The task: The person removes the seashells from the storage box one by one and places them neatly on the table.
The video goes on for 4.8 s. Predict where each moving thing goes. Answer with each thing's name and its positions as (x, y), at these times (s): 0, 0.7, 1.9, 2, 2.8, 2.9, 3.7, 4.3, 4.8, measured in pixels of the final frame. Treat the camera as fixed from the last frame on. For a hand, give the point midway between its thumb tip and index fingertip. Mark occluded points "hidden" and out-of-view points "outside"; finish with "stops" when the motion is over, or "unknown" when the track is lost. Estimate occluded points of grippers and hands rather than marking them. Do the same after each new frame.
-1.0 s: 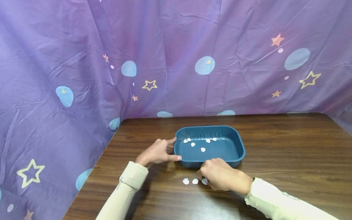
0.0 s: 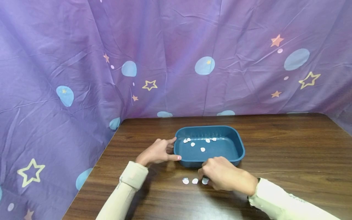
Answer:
right hand: (209, 179) (209, 173) (205, 157) (205, 156) (209, 146) (209, 145) (210, 139) (204, 141) (201, 142)

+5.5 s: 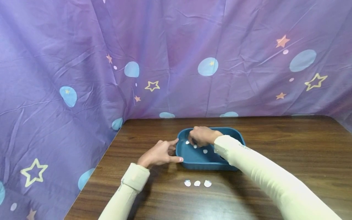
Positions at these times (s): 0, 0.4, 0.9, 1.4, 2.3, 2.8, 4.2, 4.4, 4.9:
small white seashell: (195, 146) (194, 146) (193, 146) (193, 149) (192, 148) (193, 147) (207, 153) (210, 156) (215, 163)
right hand: (201, 145) (201, 144) (199, 145) (198, 145) (196, 146) (196, 144) (210, 150) (213, 153) (217, 159)

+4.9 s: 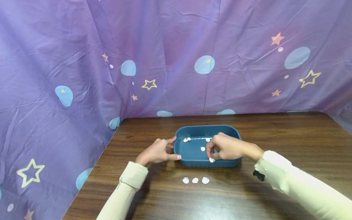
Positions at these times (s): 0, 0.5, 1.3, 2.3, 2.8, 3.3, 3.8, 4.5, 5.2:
small white seashell: (212, 159) (218, 162) (220, 177) (217, 181) stops
right hand: (215, 156) (220, 159) (223, 173) (223, 177) (221, 176) (221, 177) (221, 176) (218, 173) (221, 151)

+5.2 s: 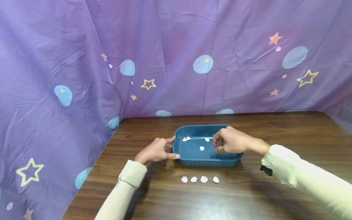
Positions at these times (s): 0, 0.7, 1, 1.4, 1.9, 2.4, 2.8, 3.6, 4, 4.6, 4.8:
right hand: (219, 150) (221, 137) (218, 137) (217, 137) (216, 134) (218, 133) (214, 134) (216, 141) (217, 141) (218, 144) (219, 144)

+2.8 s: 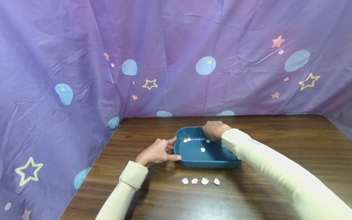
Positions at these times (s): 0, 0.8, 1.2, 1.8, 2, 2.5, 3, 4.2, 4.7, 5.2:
white purple-tinged seashell: hidden hidden (211, 143) (213, 145) (215, 145) (215, 149) (217, 153) (223, 166) (226, 174) (228, 180)
right hand: (216, 136) (217, 142) (218, 143) (219, 146) (221, 145) (221, 150) (222, 154) (227, 166) (230, 173) (232, 180)

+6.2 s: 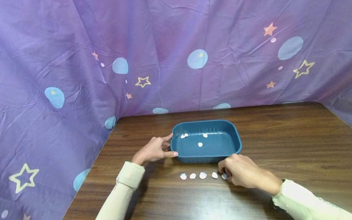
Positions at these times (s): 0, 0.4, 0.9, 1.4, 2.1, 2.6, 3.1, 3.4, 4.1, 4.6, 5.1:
right hand: (230, 174) (231, 175) (228, 173) (223, 171) (219, 162) (216, 155) (213, 149) (211, 146) (206, 143) (203, 141) (200, 138)

